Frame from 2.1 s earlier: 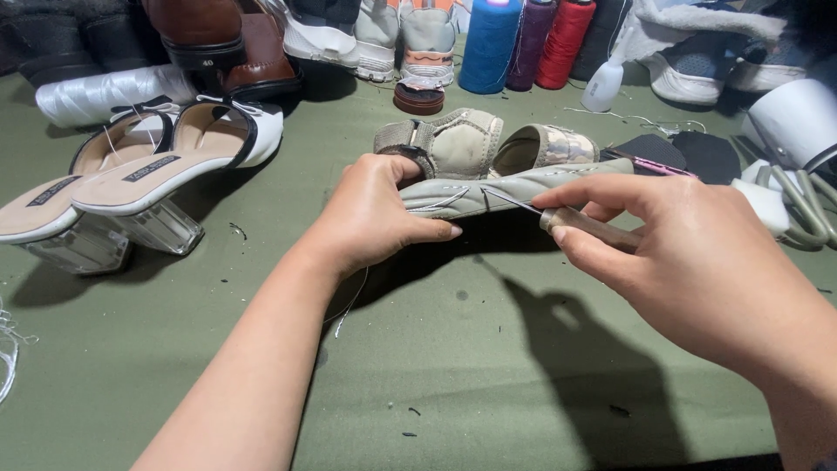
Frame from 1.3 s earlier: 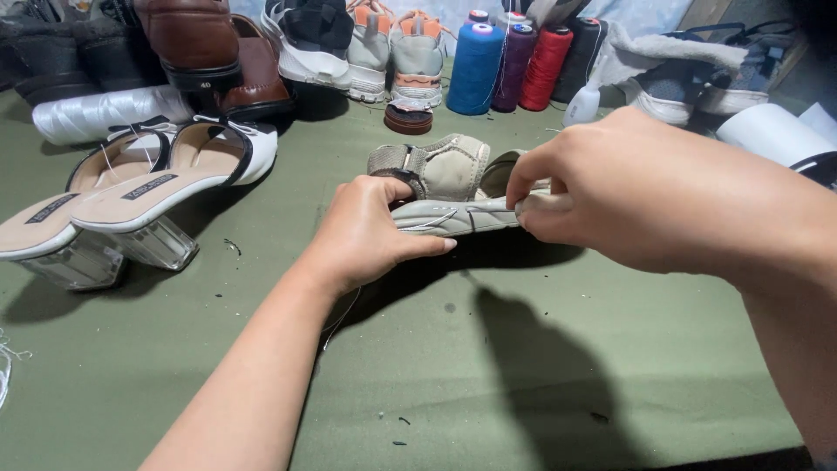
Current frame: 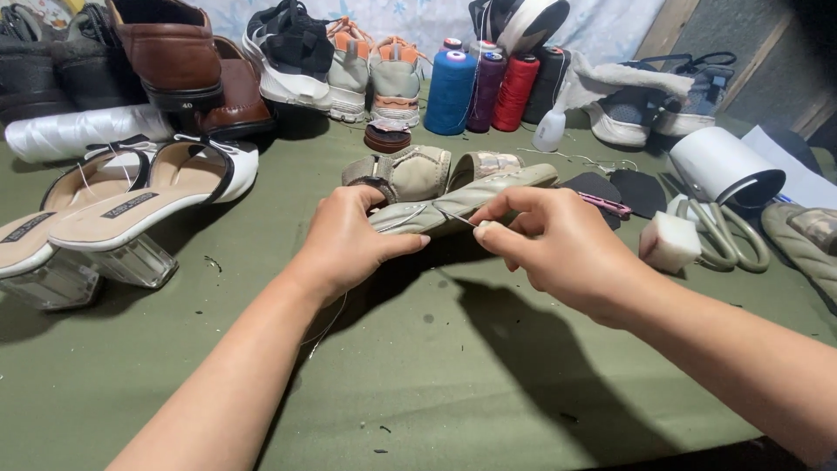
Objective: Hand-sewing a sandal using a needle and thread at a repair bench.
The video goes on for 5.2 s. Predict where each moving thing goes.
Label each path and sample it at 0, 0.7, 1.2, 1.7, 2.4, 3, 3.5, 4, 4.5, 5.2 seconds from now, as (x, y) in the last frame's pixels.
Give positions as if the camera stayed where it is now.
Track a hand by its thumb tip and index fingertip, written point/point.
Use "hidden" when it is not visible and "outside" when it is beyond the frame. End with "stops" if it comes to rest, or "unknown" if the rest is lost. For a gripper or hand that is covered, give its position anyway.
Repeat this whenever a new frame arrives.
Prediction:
wooden-handled sewing awl: (473, 225) (469, 219) (458, 218) (484, 247) (475, 235) (469, 225) (485, 241) (459, 233) (454, 223) (448, 214)
left hand: (427, 243)/(408, 214) (423, 242)/(409, 216) (422, 237)/(404, 219) (427, 247)/(398, 240) (422, 246)/(401, 234) (423, 252)/(390, 244) (423, 252)/(390, 240) (423, 250)/(396, 233) (423, 253)/(398, 222) (419, 238)/(406, 205)
right hand: (478, 230)/(475, 237) (474, 219)/(475, 230) (481, 244)/(471, 225) (481, 248)/(461, 240) (471, 238)/(453, 233) (478, 226)/(459, 235) (473, 251)/(464, 232) (466, 263)/(462, 236) (495, 262)/(475, 234) (473, 255)/(461, 216)

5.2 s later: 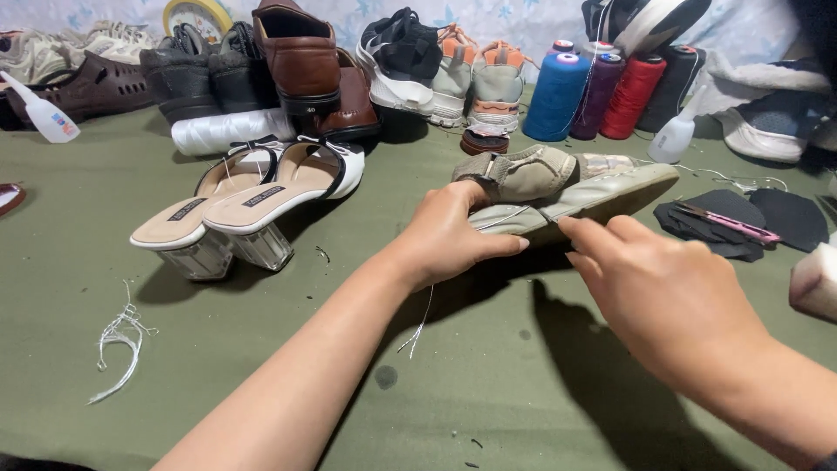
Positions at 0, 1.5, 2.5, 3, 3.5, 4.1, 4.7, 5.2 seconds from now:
beige strapped sandal: (556, 191) (557, 196) (562, 194) (559, 193) (602, 184) (642, 184) (630, 203) (592, 238)
wooden-handled sewing awl: (556, 222) (574, 234) (554, 219) (571, 235) (612, 273) (673, 283) (650, 291) (609, 318)
left hand: (523, 245)/(508, 210) (521, 248)/(508, 212) (525, 248)/(513, 212) (524, 246)/(519, 208) (554, 253)/(527, 225) (588, 258)/(544, 239) (570, 272)/(546, 236) (546, 295)/(507, 275)
right hand: (581, 269)/(570, 226) (620, 258)/(594, 252) (592, 255)/(588, 239) (571, 260)/(585, 249) (608, 277)/(623, 263) (641, 279)/(671, 273) (629, 297)/(658, 289) (611, 290)/(611, 329)

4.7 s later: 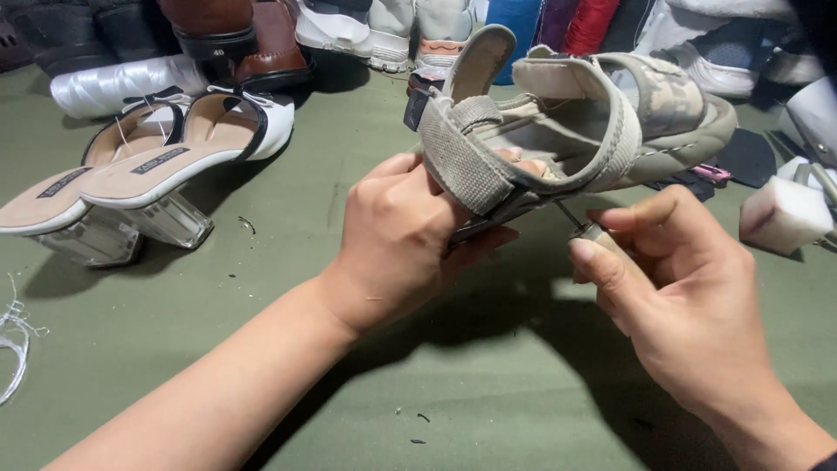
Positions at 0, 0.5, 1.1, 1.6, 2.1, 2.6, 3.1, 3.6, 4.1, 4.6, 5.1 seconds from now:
beige strapped sandal: (573, 141) (538, 185) (504, 212) (498, 187) (504, 189) (509, 190) (548, 170) (518, 186) (499, 211) (497, 211) (507, 198)
wooden-handled sewing awl: (596, 238) (556, 270) (540, 275) (514, 253) (524, 261) (522, 270) (548, 274) (551, 271) (522, 289) (536, 332) (519, 294)
white sewing thread: hidden hidden (431, 283) (398, 262) (410, 270) (413, 269) (413, 278) (417, 278) (417, 278) (416, 279) (424, 282)
left hand: (512, 225)/(485, 186) (492, 252)/(451, 233) (421, 237)/(439, 241) (423, 191)/(433, 186) (423, 197)/(425, 190) (419, 205)/(428, 186) (463, 195)/(463, 188) (442, 208)/(450, 206) (416, 227)/(418, 227) (420, 225)/(424, 220) (422, 225)/(424, 216)
right hand: (575, 247)/(604, 235) (559, 240)/(558, 282) (527, 283)/(539, 280) (499, 253)/(514, 260) (499, 264)/(519, 253) (490, 269)/(493, 239) (521, 282)/(507, 227) (518, 281)/(503, 221) (488, 290)/(525, 280) (498, 266)/(494, 281) (480, 286)/(493, 243)

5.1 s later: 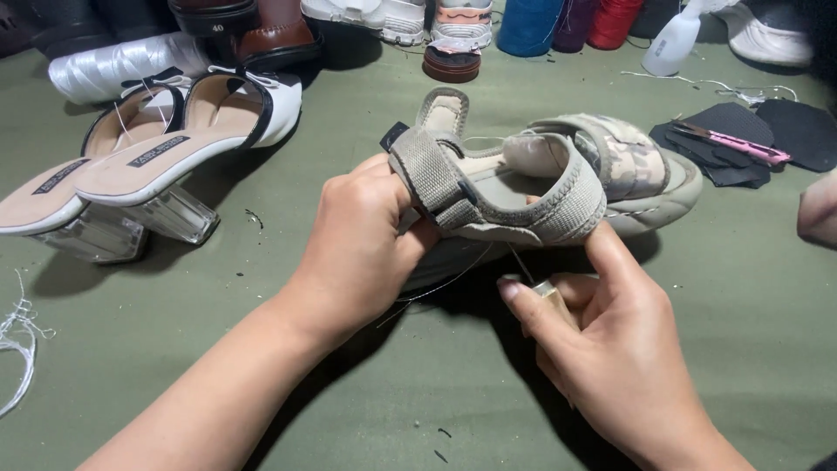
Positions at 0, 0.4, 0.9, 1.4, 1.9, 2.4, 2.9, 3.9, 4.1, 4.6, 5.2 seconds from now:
beige strapped sandal: (539, 190) (498, 177) (511, 166) (531, 137) (508, 124) (503, 120) (509, 138) (516, 148) (518, 152) (520, 153) (487, 113)
wooden-handled sewing awl: (551, 298) (518, 260) (504, 236) (541, 244) (525, 214) (504, 190) (507, 202) (524, 230) (515, 222) (537, 238) (578, 226)
white sewing thread: (445, 283) (422, 272) (414, 268) (420, 272) (422, 271) (424, 269) (426, 271) (429, 275) (428, 279) (430, 277) (417, 273)
left hand: (442, 219)/(445, 209) (414, 183)/(416, 177) (431, 197)/(407, 207) (487, 201)/(456, 147) (471, 185)/(419, 161) (474, 187)/(418, 161) (477, 197)/(423, 170) (479, 197)/(426, 174) (472, 206)/(468, 104) (474, 206)/(460, 113) (469, 176)/(422, 114)
right hand: (506, 288)/(521, 239) (479, 251)/(504, 252) (488, 228)/(483, 201) (516, 187)/(509, 167) (516, 166)/(499, 195) (505, 183)/(491, 201) (510, 194)/(487, 220) (523, 205)/(518, 228) (519, 213)/(511, 248) (528, 209)/(512, 232) (580, 203)/(553, 243)

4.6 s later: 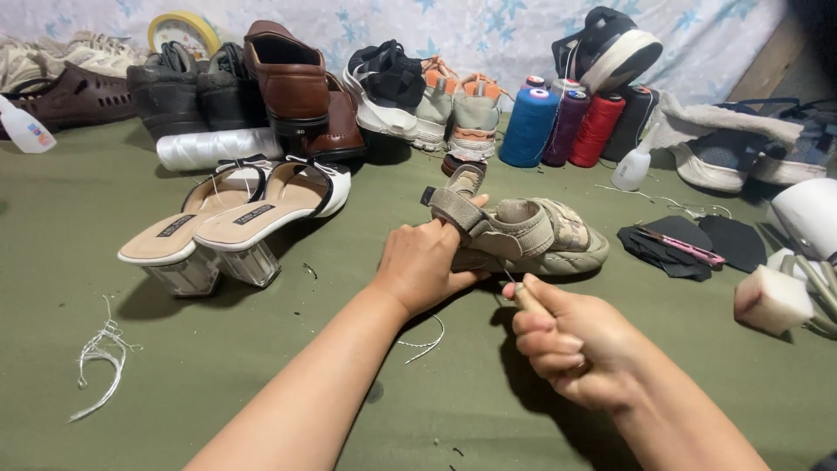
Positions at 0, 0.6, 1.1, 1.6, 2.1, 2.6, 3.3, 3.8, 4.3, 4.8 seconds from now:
beige strapped sandal: (517, 238) (492, 207) (514, 225) (502, 225) (499, 224) (499, 226) (508, 225) stops
wooden-handled sewing awl: (530, 302) (564, 294) (589, 250) (567, 232) (560, 232) (547, 230) (523, 229) (533, 234) stops
white sewing thread: (441, 332) (430, 329) (447, 302) (445, 300) (443, 299) (442, 298) (441, 294) (448, 305) (444, 297) (446, 297)
left hand: (480, 276)/(472, 206) (477, 252)/(443, 203) (504, 236)/(465, 220) (497, 232)/(473, 220) (496, 232)/(458, 223) (495, 233)/(466, 223) (493, 238)/(459, 226) (486, 224)/(454, 206) (470, 213)/(463, 217) (472, 206)/(470, 212)
right hand: (523, 279)/(511, 296) (561, 277)/(542, 307) (584, 255)/(567, 238) (554, 238)/(544, 233) (552, 237)/(543, 233) (546, 236)/(543, 240) (524, 231)/(530, 240) (533, 237)/(540, 243) (530, 238)/(534, 246) (530, 238)/(533, 244)

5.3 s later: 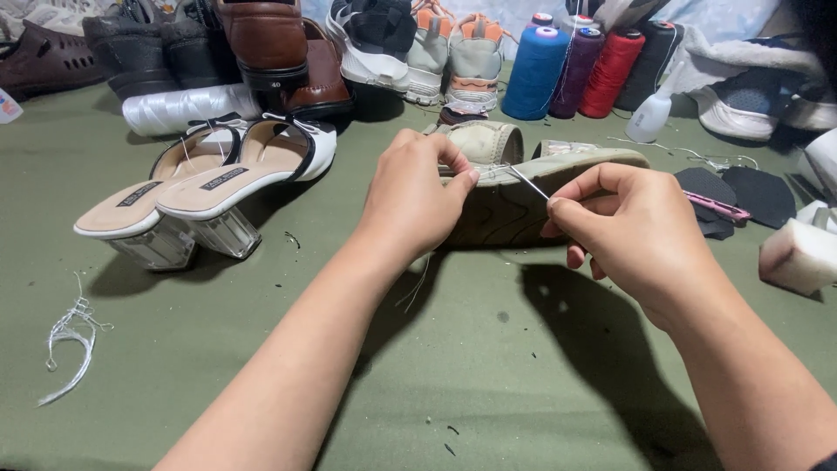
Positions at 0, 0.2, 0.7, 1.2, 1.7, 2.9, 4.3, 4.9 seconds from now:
beige strapped sandal: (513, 187) (520, 185) (529, 188) (531, 190) (524, 220) (516, 233) (526, 212) (490, 207)
wooden-handled sewing awl: (552, 201) (634, 141) (696, 272) (698, 263) (698, 263) hidden hidden hidden
white sewing thread: (487, 171) (562, 110) (624, 171) (610, 183) (482, 277) hidden hidden (532, 244)
left hand: (472, 173)/(466, 178) (481, 190)/(461, 169) (477, 218)/(434, 175) (454, 228)/(455, 195) (444, 199)/(459, 169) (560, 240)/(446, 235) (482, 130)/(474, 155) (522, 288)/(441, 178)
right hand: (556, 207)/(556, 218) (638, 158)/(642, 158) (672, 274)/(685, 262) (574, 109)/(551, 101) (517, 180)/(502, 180) (495, 175)/(500, 190) (560, 124)/(561, 131) (535, 147)/(534, 155)

